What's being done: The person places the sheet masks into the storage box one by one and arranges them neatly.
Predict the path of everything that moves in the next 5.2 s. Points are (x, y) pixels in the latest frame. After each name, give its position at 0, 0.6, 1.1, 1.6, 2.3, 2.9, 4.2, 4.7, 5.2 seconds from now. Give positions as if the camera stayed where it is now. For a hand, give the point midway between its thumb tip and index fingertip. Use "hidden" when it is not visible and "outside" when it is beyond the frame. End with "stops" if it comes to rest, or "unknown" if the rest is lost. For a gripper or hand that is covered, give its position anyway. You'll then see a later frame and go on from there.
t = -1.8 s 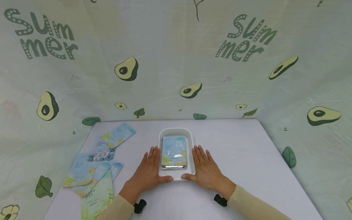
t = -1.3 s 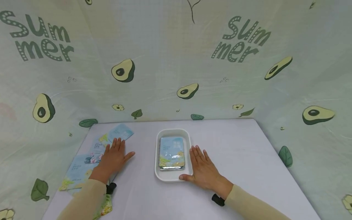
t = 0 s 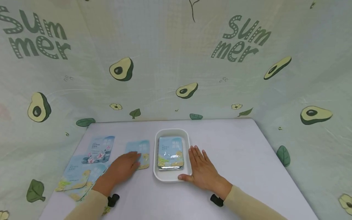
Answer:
light blue sheet mask with yellow flowers: (137, 155) (137, 155) (137, 154) (137, 149) (139, 150) (142, 146) (164, 146) (171, 148) (171, 151)
left hand: (139, 161) (135, 151) (134, 152) (133, 144) (131, 145) (137, 144) (157, 139) (167, 142) (166, 144)

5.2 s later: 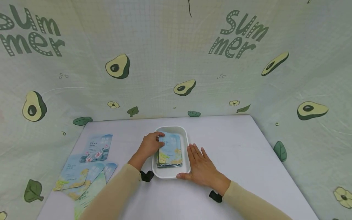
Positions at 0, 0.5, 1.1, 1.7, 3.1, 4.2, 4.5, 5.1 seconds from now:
blue sheet mask with pink lotus flowers: (97, 149) (97, 149) (97, 149) (98, 148) (134, 155) (133, 154) (133, 148) (134, 147)
left hand: (165, 141) (161, 139) (146, 138) (94, 151) (128, 155) (129, 150) (128, 145) (128, 143)

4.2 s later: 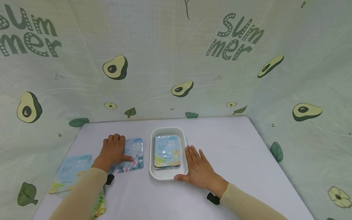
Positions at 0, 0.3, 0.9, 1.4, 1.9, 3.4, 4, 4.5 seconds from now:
blue sheet mask with pink lotus flowers: (130, 155) (130, 149) (131, 148) (128, 147) (128, 149) (135, 134) (165, 144) (167, 147)
left hand: (126, 152) (125, 147) (125, 144) (123, 143) (123, 144) (127, 131) (160, 138) (162, 142)

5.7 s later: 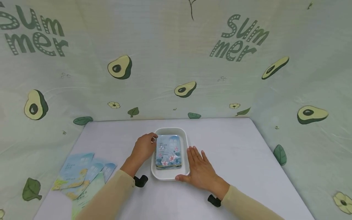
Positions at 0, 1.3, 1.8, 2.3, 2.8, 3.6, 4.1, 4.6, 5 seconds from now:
light blue sheet mask with yellow flowers: (74, 171) (76, 171) (101, 159) (131, 154) (132, 154) (132, 153) (132, 147) (132, 147) (135, 141)
left hand: (156, 142) (77, 179) (100, 164) (129, 165) (129, 152) (126, 151) (124, 144) (124, 139) (128, 138)

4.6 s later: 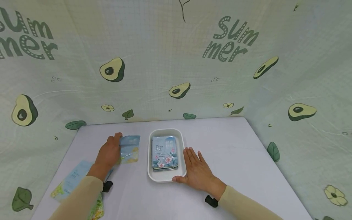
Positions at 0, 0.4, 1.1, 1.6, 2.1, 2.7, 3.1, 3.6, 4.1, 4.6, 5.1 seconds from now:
light blue sheet mask with yellow flowers: (127, 150) (130, 144) (128, 145) (127, 139) (154, 145) (165, 148) (165, 148) (165, 149) stops
left hand: (118, 142) (122, 141) (120, 141) (118, 135) (146, 140) (159, 143) (159, 144) (157, 142) (150, 143) (122, 159) (83, 191)

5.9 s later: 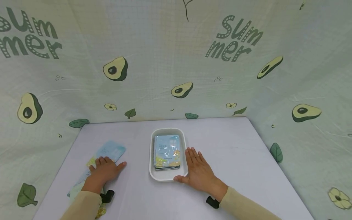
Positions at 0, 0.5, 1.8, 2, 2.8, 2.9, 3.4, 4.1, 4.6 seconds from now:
light blue sheet mask with yellow flowers: (106, 157) (126, 153) (128, 151) (128, 152) (127, 152) (128, 151) (128, 143) stops
left hand: (113, 162) (133, 165) (126, 149) (126, 149) (129, 149) (129, 149) (125, 142) (121, 135) (123, 138)

